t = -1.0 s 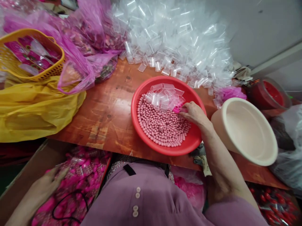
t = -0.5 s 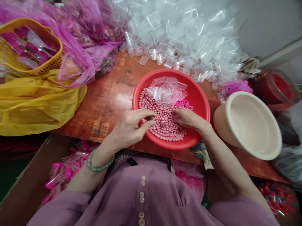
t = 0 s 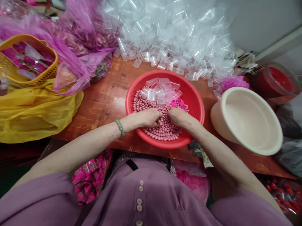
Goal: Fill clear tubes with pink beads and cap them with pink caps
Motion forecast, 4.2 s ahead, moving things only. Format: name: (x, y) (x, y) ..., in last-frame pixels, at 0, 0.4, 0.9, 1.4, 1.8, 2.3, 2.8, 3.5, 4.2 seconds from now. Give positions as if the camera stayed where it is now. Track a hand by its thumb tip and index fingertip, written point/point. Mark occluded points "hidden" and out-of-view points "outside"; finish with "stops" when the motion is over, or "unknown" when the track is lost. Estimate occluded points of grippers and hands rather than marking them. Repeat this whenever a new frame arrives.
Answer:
clear tube of pink beads: hidden (164, 115) (161, 112) (157, 106) (161, 106) (165, 107) (163, 111) (154, 102) (153, 102)
bright pink cap: hidden hidden hidden hidden hidden hidden (177, 104) (167, 106) (163, 107)
left hand: (158, 124)/(159, 122) (164, 124)/(162, 121) (163, 115)/(160, 112) (163, 112)/(160, 108) (166, 114)/(161, 110) (173, 118)/(167, 110) (171, 118)/(164, 113) (167, 106)/(160, 105) (165, 104)/(159, 104)
right hand: (172, 116)/(169, 116) (167, 113)/(166, 111) (162, 120)/(163, 124) unknown

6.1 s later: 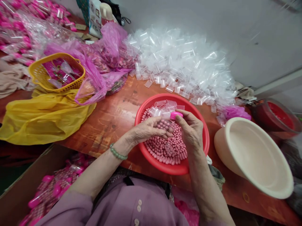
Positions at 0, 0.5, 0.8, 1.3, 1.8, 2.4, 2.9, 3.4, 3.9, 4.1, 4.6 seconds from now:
clear tube of pink beads: (165, 126) (163, 128) (162, 129) (161, 124) (160, 127) (158, 130) (138, 138) hidden hidden hidden hidden
bright pink cap: (176, 116) (167, 117) (167, 118) (165, 116) (164, 119) (160, 122) (139, 133) hidden hidden hidden hidden
clear tube of pink beads: (169, 149) (169, 149) (169, 149) (169, 149) (169, 149) (169, 149) (169, 149) (169, 149) (169, 149) (171, 142) (171, 133)
left hand: (169, 133)/(173, 125) (166, 130)/(169, 127) (165, 123)/(170, 127) (164, 119)/(167, 126) (164, 121)/(165, 128) (162, 113)/(163, 121) (146, 122)/(148, 134) unknown
right hand: (175, 115)/(176, 111) (167, 116)/(168, 115) (168, 117)/(169, 118) (153, 130)/(164, 110) (154, 130)/(162, 114) (153, 132)/(158, 115) (170, 130)/(169, 117) (170, 148)/(171, 146) (170, 152)/(170, 152) (173, 146)/(174, 148) (171, 137)/(169, 124)

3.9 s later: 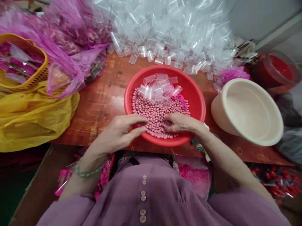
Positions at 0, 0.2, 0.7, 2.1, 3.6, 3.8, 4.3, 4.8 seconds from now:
clear tube of pink beads: (166, 125) (166, 118) (163, 108) (158, 109) (159, 109) (160, 106) (158, 107) (155, 110)
bright pink cap: hidden hidden hidden (169, 113) (174, 97) (170, 98) (167, 99) (163, 102)
left hand: (147, 129)/(150, 124) (164, 124)/(165, 117) (167, 113)/(166, 113) (168, 114)/(164, 113) (165, 115)/(168, 106) (165, 113)/(167, 106) (163, 114)/(168, 108) (162, 115)/(159, 114)
right hand: (167, 127)/(168, 128) (168, 121)/(170, 123) (163, 112)/(160, 99) (165, 118)/(164, 111) (175, 96)/(175, 94) (173, 97)/(172, 95) (169, 99)/(168, 96) (165, 104)/(162, 99)

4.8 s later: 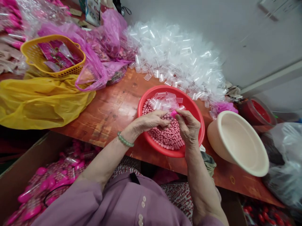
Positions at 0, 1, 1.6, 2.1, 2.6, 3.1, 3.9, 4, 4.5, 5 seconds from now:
clear tube of pink beads: (167, 119) (169, 119) (168, 118) (178, 129) (174, 124) (172, 123) (172, 125) (173, 125) (172, 127) (167, 130)
bright pink cap: (174, 114) (175, 113) (169, 110) (169, 111) (174, 115) (179, 119) (176, 117) (177, 117) (175, 119) (170, 121)
left hand: (172, 124)/(169, 123) (172, 125)/(172, 122) (173, 123)/(174, 117) (181, 133)/(187, 130) (182, 133)/(178, 125) (179, 128)/(176, 127) (182, 126)/(176, 126) (183, 127)/(177, 128) (181, 119)/(177, 127) (168, 115)/(172, 122)
right hand: (176, 115)/(174, 111) (176, 113)/(177, 110) (168, 108)/(168, 107) (166, 110)/(168, 112) (173, 115)/(171, 115) (180, 118)/(178, 115) (162, 129)/(175, 111) (163, 129)/(176, 111) (164, 128)/(175, 113) (161, 133)/(169, 115)

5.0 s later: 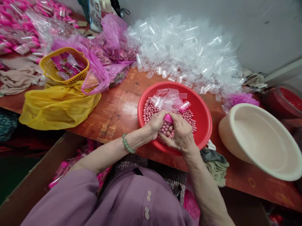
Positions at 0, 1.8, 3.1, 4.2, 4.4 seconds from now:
left hand: (168, 112)/(172, 119) (153, 135)/(154, 131) (173, 126)/(178, 118) (171, 122)/(170, 122) (173, 120)/(169, 120)
right hand: (160, 131)/(166, 112) (179, 126)/(180, 127) (174, 125)/(169, 113) (178, 120)/(179, 115) (186, 119)/(185, 118)

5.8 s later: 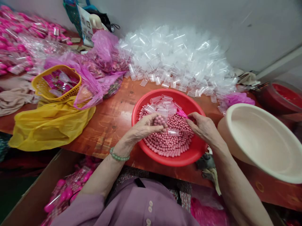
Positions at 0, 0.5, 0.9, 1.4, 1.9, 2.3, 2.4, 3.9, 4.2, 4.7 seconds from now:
bright pink cap: (183, 114) (166, 128) (168, 128) (167, 117) (171, 118) (162, 113) (163, 112) (160, 113) stops
left hand: (167, 129)/(165, 121) (169, 125)/(164, 120) (169, 128)/(164, 121) (169, 128)/(166, 124) (167, 125)/(164, 123) (166, 127)/(168, 119) (165, 125)/(167, 117) (166, 125)/(166, 121) (164, 122)/(164, 120) (156, 106)/(164, 115)
right hand: (185, 120)/(184, 119) (165, 133)/(162, 123) (165, 131)/(165, 128) (167, 117)/(166, 111) (173, 120)/(172, 115) (162, 112)/(164, 109) (163, 111)/(165, 109) (161, 113)/(162, 110) (160, 112)/(161, 111) (148, 131)/(154, 109)

